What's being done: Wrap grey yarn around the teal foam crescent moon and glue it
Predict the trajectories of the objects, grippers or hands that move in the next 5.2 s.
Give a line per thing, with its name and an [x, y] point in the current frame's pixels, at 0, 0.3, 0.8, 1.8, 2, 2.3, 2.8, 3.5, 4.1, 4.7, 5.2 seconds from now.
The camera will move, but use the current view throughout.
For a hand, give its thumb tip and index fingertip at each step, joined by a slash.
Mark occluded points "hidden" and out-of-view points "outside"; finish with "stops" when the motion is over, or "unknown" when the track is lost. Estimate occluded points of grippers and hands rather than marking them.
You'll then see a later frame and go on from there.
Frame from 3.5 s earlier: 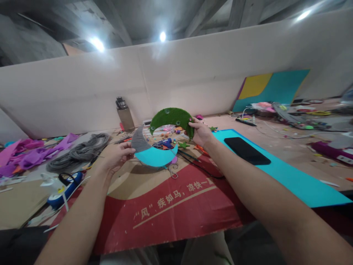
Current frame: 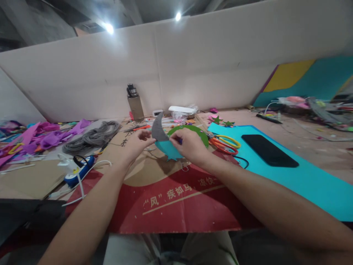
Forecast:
teal foam crescent partly wrapped in grey yarn: [163, 143] [163, 132] [154, 127] [152, 134] [151, 135] [151, 138] [153, 142] stops
green crescent moon: [191, 130] [191, 130] [191, 130] [191, 130] [191, 130] [191, 130] [191, 130] [186, 129] [190, 114] [190, 110] [194, 107]
loose grey yarn strand: [185, 166] hidden hidden [158, 124] [168, 124] [163, 139] [163, 153] [180, 156] stops
left hand: [155, 139]/[152, 135] [164, 133]/[165, 139] [157, 131]/[158, 135] unknown
right hand: [173, 139]/[172, 142] [170, 136]/[171, 138] [165, 141]/[164, 142] [182, 121]/[180, 126] [191, 115]/[190, 120] [181, 130]/[180, 133] [178, 132]/[176, 136] [195, 134]/[198, 129] [197, 119]/[199, 119] [198, 118]/[202, 118] [201, 114]/[204, 115]

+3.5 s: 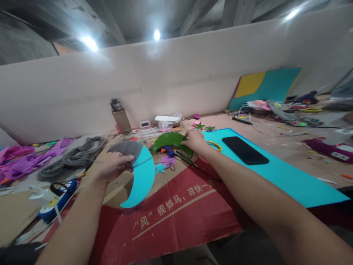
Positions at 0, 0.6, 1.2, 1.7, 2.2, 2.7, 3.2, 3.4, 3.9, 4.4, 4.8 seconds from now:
green crescent moon: [173, 139] [174, 125] [174, 122] [177, 119] [177, 118] [176, 118] [177, 118] [176, 118] [177, 118] [189, 123] [187, 136]
loose grey yarn strand: [168, 166] [168, 166] [168, 166] [168, 166] [168, 166] [168, 166] [168, 166] [168, 166] [168, 166] [168, 166] [148, 157]
right hand: [182, 143]/[184, 138] [182, 130]/[184, 129] [182, 128]/[186, 128] [184, 125]/[187, 126] [184, 125]/[188, 126] [184, 125]/[188, 126] [183, 125]/[188, 126] [183, 125]/[188, 127] [184, 126]/[187, 126] [191, 121]/[194, 124] [152, 157]/[152, 145]

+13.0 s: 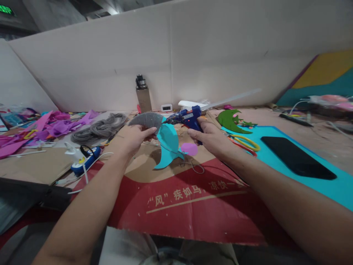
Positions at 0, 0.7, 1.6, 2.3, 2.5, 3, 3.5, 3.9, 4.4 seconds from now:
teal foam crescent partly wrapped in grey yarn: [163, 131] [163, 131] [164, 131] [162, 127] [160, 125] [170, 131] [173, 136] [175, 140] [178, 137]
blue hot glue gun: [190, 118] [191, 116] [194, 114] [192, 138] stops
loose grey yarn strand: [194, 166] [194, 166] [194, 166] [194, 166] [174, 146] [174, 127] [177, 126] [178, 130] [193, 141]
left hand: [157, 128]/[155, 134] [158, 129]/[156, 135] [158, 130]/[157, 134] [156, 126]/[156, 129] [154, 125]/[153, 130] [165, 129]/[162, 136] [167, 134]/[164, 138] [169, 137]/[166, 142] [170, 135]/[167, 142]
right hand: [186, 129]/[189, 128] [188, 128]/[189, 126] [190, 126]/[193, 123] [176, 135]/[176, 137] [176, 141]/[178, 146] [182, 122]/[180, 121] [183, 121]/[182, 120] [182, 124]/[181, 126] [183, 123]/[187, 129]

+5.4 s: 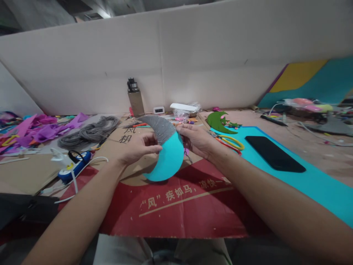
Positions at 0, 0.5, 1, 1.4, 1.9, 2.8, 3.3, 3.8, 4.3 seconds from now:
left hand: [162, 149]/[161, 146] [166, 143]/[160, 147] [164, 143]/[160, 145] [164, 144]/[162, 145] [166, 147]/[163, 146] [162, 147]/[161, 148] [165, 141]/[160, 143] [167, 144]/[165, 144] [163, 141]/[165, 141]
right hand: [174, 129]/[180, 133] [174, 128]/[178, 132] [176, 130]/[177, 133] [174, 134]/[171, 135] [173, 135]/[177, 139] [174, 137]/[174, 139] [171, 134]/[171, 131] [169, 140]/[170, 132] [174, 136]/[178, 135]

